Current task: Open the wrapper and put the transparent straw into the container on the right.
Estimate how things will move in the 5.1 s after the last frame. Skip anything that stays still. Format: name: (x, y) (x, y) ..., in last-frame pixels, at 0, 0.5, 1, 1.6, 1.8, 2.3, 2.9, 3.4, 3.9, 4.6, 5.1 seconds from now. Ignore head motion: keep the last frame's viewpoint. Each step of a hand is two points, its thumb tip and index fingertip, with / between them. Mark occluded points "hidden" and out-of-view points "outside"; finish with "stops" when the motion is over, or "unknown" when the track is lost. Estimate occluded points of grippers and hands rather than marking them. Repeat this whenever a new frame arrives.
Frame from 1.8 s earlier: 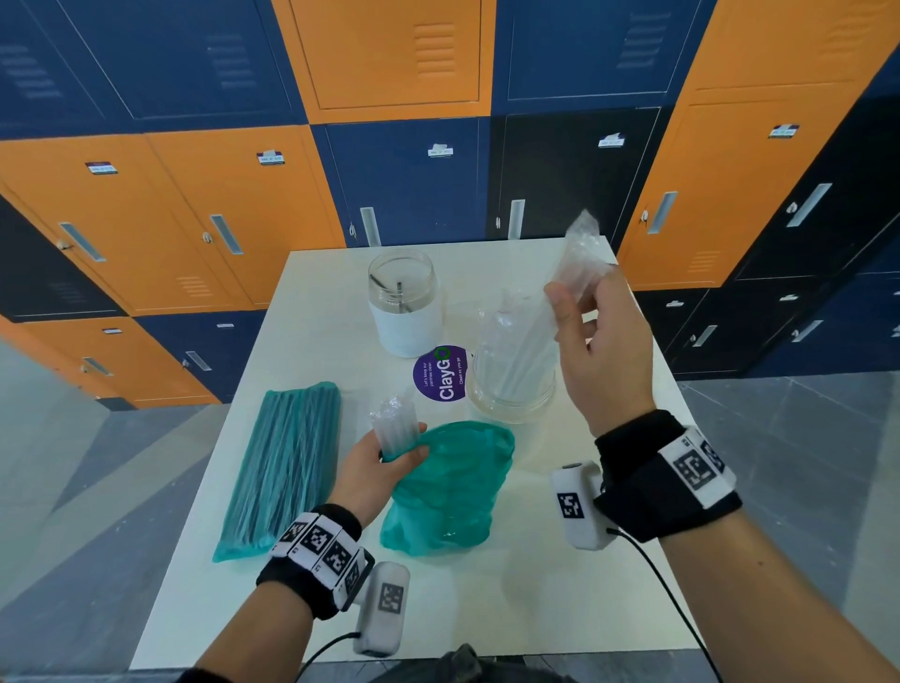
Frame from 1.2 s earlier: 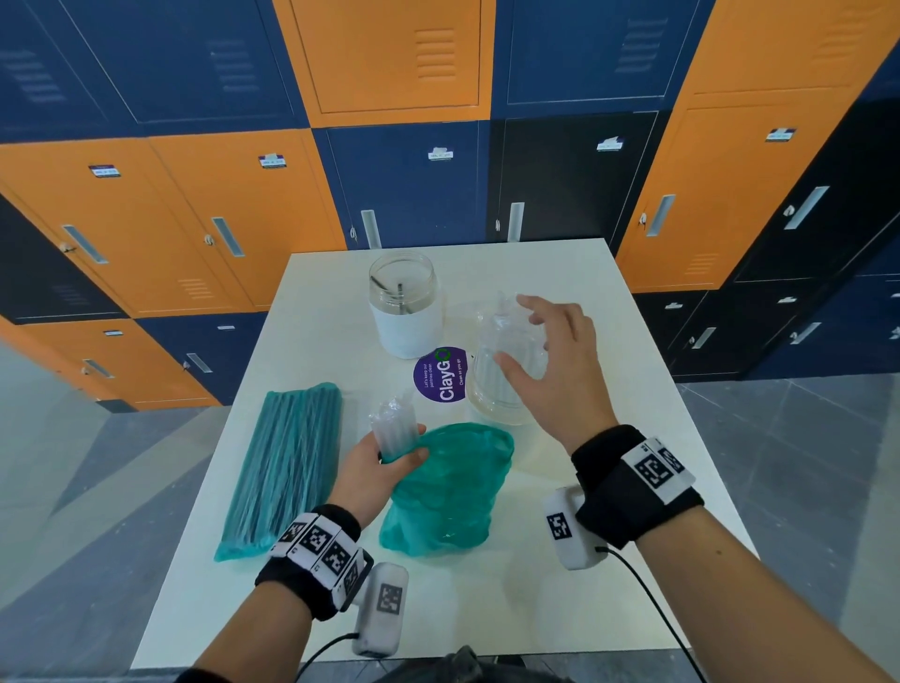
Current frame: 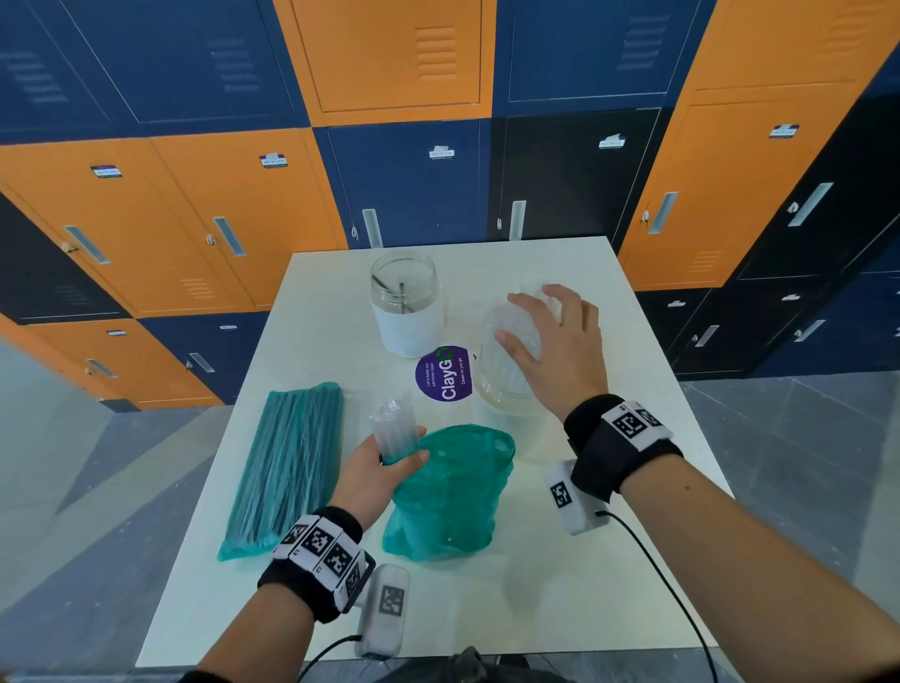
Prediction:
green plastic wrapper for clear straws: (450, 490) (449, 489) (454, 490) (446, 503) (441, 501) (448, 499) (452, 492) (449, 516) stops
bunch of transparent straws: hidden hidden hidden (456, 404) (492, 377) (541, 315) (517, 337) hidden hidden hidden hidden
bunch of transparent straws: hidden hidden hidden hidden hidden hidden hidden (416, 424) (441, 412) (493, 381) (543, 320)
bunch of transparent straws: (395, 427) (395, 426) (401, 428) (403, 428) (401, 427) (398, 426) (397, 426) hidden hidden (411, 417) (408, 420)
left hand: (424, 451)/(423, 427) (424, 449)/(423, 425) (429, 454)/(410, 426) (435, 453)/(422, 435) (430, 453)/(419, 437) (428, 451)/(422, 429) (428, 446)/(421, 409) (444, 452)/(418, 424) (443, 452)/(430, 434) (432, 448)/(424, 436) (429, 451)/(417, 440)
right hand: (506, 328)/(518, 297) (530, 356)/(552, 295) (529, 362)/(521, 326) (449, 400)/(453, 393) (509, 347)/(502, 334) (553, 280)/(554, 269) (505, 354)/(501, 356) (413, 440)/(422, 417) (440, 411)/(445, 405) (498, 343)/(497, 360) (558, 280)/(554, 275)

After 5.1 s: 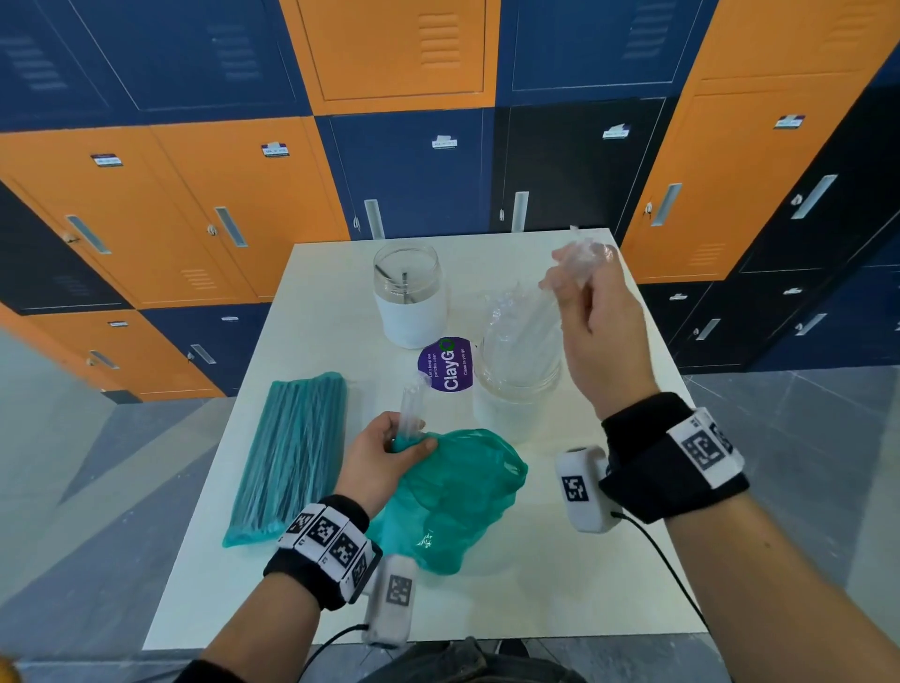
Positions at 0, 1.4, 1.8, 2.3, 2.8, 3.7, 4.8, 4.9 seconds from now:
green plastic wrapper for clear straws: (450, 496) (461, 489) (482, 464) (557, 431) stops
bunch of transparent straws: (412, 408) (442, 392) (500, 360) (587, 286) (579, 294) (526, 324) stops
left hand: (432, 439)/(421, 428) (451, 431)/(420, 421) (468, 427)/(445, 429) (482, 384)/(474, 395) (500, 363)/(479, 351) (501, 364)/(482, 339) stops
right hand: (564, 266)/(559, 262) (429, 411)/(441, 398) (511, 324)/(520, 341) (604, 250)/(606, 234) (585, 265)/(587, 249) (529, 345)/(528, 323) (553, 328)/(542, 307) (556, 338)/(546, 322)

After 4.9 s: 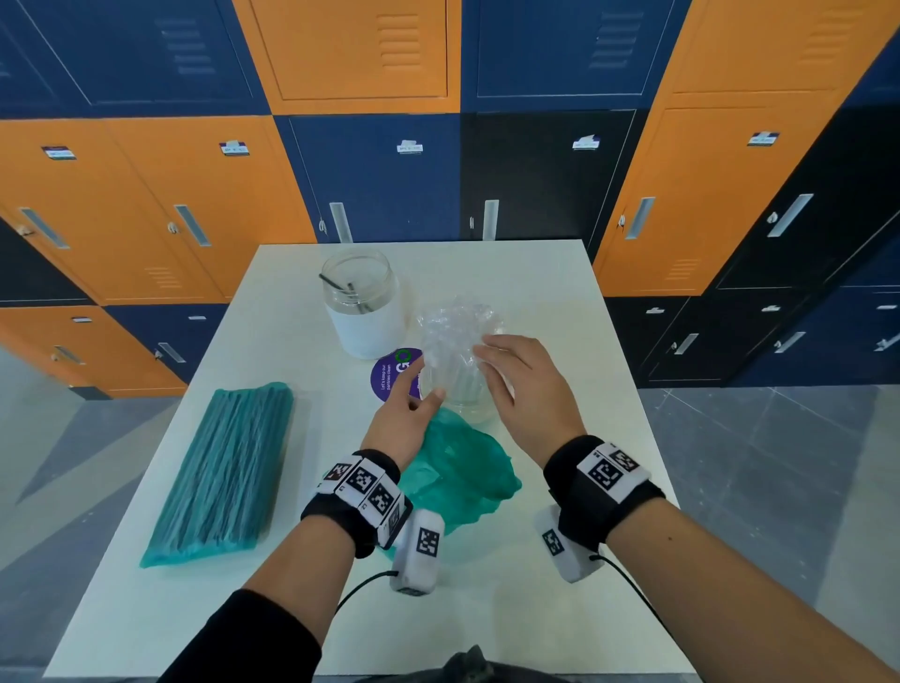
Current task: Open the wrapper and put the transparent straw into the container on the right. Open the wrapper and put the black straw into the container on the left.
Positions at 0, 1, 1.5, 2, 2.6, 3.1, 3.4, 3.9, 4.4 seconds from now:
green plastic wrapper for clear straws: (456, 472) (463, 518) (458, 561) (497, 525) (492, 512) (514, 499) (536, 506) (542, 485) (542, 485)
left hand: (438, 384)/(420, 355) (438, 502)/(422, 509) (472, 477)/(449, 485) (489, 537)/(471, 478) (414, 518)/(461, 509) (453, 510)/(467, 472) (432, 526)/(446, 505) (345, 571)/(357, 564) (208, 497)/(190, 480)
right hand: (489, 362)/(480, 344) (544, 457)/(545, 432) (439, 574)/(460, 483) (540, 498)/(533, 480) (561, 483)/(554, 475) (546, 507)/(539, 477) (537, 523)/(531, 492) (451, 502)/(452, 506) (293, 490)/(300, 492)

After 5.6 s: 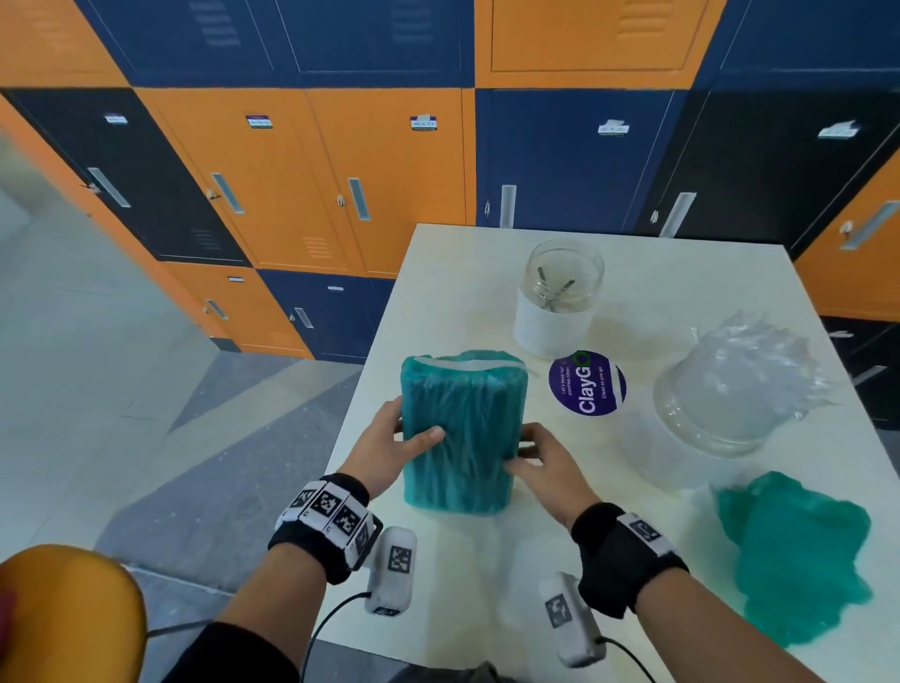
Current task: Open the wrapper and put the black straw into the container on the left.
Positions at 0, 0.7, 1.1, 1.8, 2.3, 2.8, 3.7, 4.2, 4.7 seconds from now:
green pack of black straws: (461, 432) (455, 437) (474, 438) (493, 437) (470, 432) (478, 433) (498, 494) (470, 534) (459, 537)
white tape strip: (468, 365) (459, 373) (484, 393) (511, 386) (644, 310) (496, 415) (500, 456) (465, 487) (453, 488)
left hand: (439, 427)/(429, 403) (493, 438)/(438, 394) (493, 430)/(472, 389) (520, 446)/(494, 395) (482, 421)/(442, 391) (472, 387)/(440, 375) (477, 452)/(441, 415) (422, 526)/(428, 506) unknown
right hand: (506, 459)/(505, 437) (511, 407)/(488, 395) (485, 416)/(493, 385) (515, 380)/(524, 386) (673, 301)/(675, 307) (470, 459)/(482, 439) (518, 445)/(519, 439) (497, 487)/(495, 488) unknown

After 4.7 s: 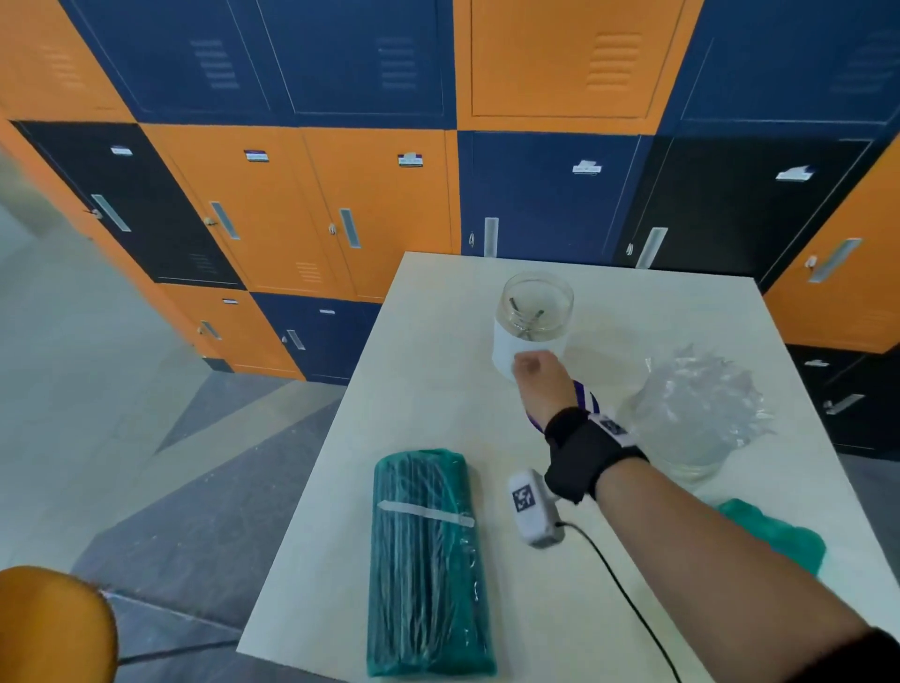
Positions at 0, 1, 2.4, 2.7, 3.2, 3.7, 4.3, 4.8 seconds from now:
green pack of black straws: (427, 560) (427, 560) (427, 560) (427, 560) hidden hidden (409, 523) (419, 540)
few loose black straws: (525, 320) hidden hidden (463, 535) stops
white tape strip: (426, 513) (426, 513) (426, 513) (426, 513) hidden hidden (406, 541) (419, 567)

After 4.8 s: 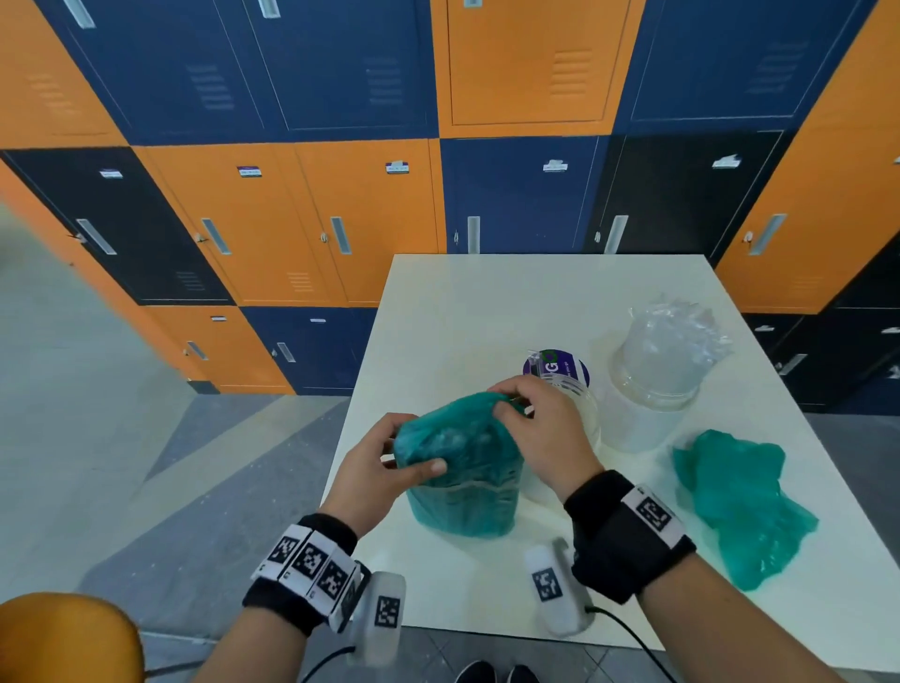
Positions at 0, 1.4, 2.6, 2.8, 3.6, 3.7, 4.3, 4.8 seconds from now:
green pack of black straws: (463, 465) (460, 443) (454, 459) (453, 467) (440, 465) stops
white tape strip: (465, 486) (462, 475) (456, 498) (458, 506) hidden hidden hidden hidden
left hand: (444, 465)/(425, 430) (413, 368)/(428, 365) (409, 432)/(414, 367) (405, 431)/(410, 384) (390, 433)/(420, 392) (383, 436)/(414, 386) (387, 440)/(401, 450) (413, 444)/(410, 407)
right hand: (494, 406)/(484, 398) (521, 383)/(518, 376) (496, 424)/(485, 404) (501, 441)/(479, 386) (487, 426)/(450, 405) (490, 420)/(446, 386) (470, 431)/(445, 428) (449, 451)/(434, 417)

